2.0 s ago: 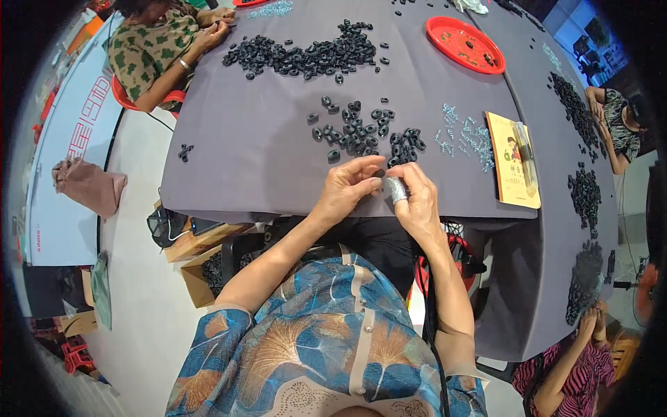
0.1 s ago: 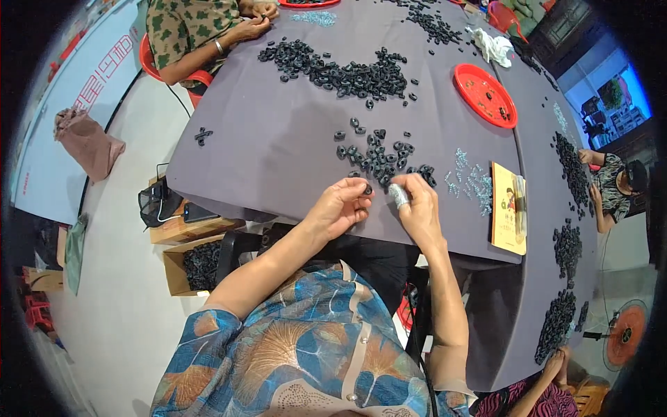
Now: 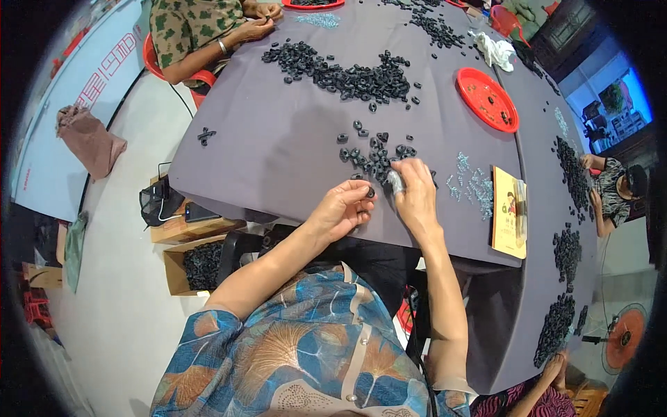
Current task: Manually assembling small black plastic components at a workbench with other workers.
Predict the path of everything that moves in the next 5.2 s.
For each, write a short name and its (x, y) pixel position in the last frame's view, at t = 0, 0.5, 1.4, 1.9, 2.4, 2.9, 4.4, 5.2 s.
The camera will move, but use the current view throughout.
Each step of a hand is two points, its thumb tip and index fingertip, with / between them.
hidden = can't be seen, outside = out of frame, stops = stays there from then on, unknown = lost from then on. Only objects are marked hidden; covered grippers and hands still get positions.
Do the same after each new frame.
black oval plastic shell: (370, 193) (370, 192) (374, 196) (398, 196) (402, 203) (401, 206) (395, 205) (395, 207)
small black plastic insert: hidden hidden hidden (418, 201) (417, 209) (405, 208) hidden hidden
left hand: (364, 186)/(367, 185) (364, 186)/(367, 185) (369, 189)/(370, 188) (392, 190)/(393, 189) (396, 200)/(398, 198) (396, 199)/(397, 197) (391, 200)/(392, 197) (391, 205)/(392, 201)
right hand: (399, 183)/(396, 166) (382, 180)/(374, 159) (394, 141)/(396, 133) (423, 205)/(422, 190) (417, 215)/(418, 206) (409, 215)/(408, 208) (403, 216)/(395, 221) (403, 223)/(394, 221)

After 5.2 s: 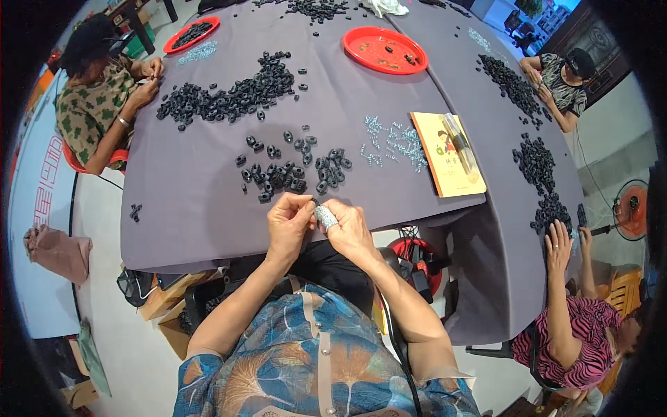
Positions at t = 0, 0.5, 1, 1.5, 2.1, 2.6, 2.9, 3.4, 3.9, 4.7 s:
left hand: (311, 203)/(309, 200) (308, 200)/(307, 191) (313, 203)/(317, 194) (311, 202)/(314, 195) (311, 203)/(315, 198) (313, 202)/(317, 198) (310, 202)/(314, 197) (306, 192)/(316, 189) stops
right hand: (329, 216)/(320, 217) (319, 215)/(322, 204) (312, 223)/(314, 205) (344, 202)/(342, 190) (387, 172)/(385, 161) (394, 177)/(391, 162) (391, 180)/(381, 169) (396, 179)/(389, 171) (373, 187)/(369, 175) (323, 222)/(317, 203)

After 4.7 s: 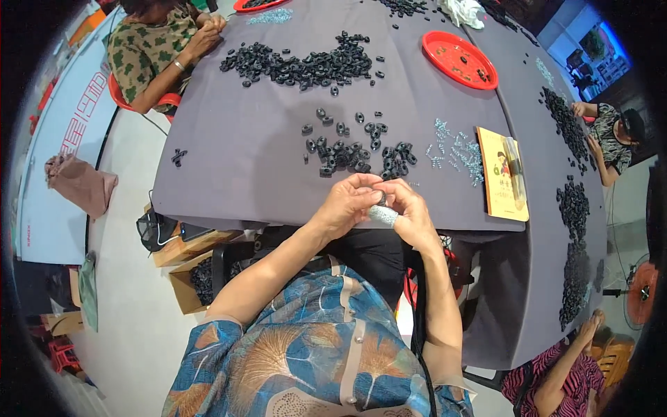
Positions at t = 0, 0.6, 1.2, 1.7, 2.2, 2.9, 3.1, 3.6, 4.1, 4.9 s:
black oval plastic shell: (381, 197) (340, 185) (291, 177) (259, 173) stops
black oval plastic shell: hidden hidden hidden hidden hidden hidden hidden (399, 153) (402, 161) (388, 173)
left hand: (380, 192)/(379, 179) (336, 176)/(339, 172) (257, 162)/(256, 158) (372, 158)/(370, 150) (377, 155)/(375, 148) (400, 155)/(409, 150) (392, 150)/(398, 142) (398, 155)/(403, 146) (401, 167)/(400, 158) (384, 172)/(385, 169)
right hand: (377, 210)/(375, 190) (402, 195)/(405, 180) (423, 182)/(426, 177) (427, 185)/(427, 173) stops

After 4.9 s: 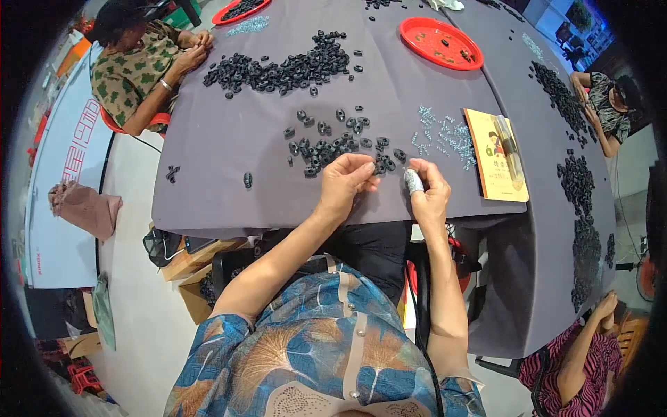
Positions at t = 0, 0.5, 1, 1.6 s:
black oval plastic shell: (375, 167) (381, 172) (378, 175) (373, 183)
left hand: (371, 166)/(372, 162) (373, 166)/(373, 165) (373, 174)/(370, 175) (366, 179)/(367, 177)
right hand: (414, 178)/(411, 163) (395, 184)/(394, 167) (390, 192)/(388, 175) (388, 184)/(388, 176)

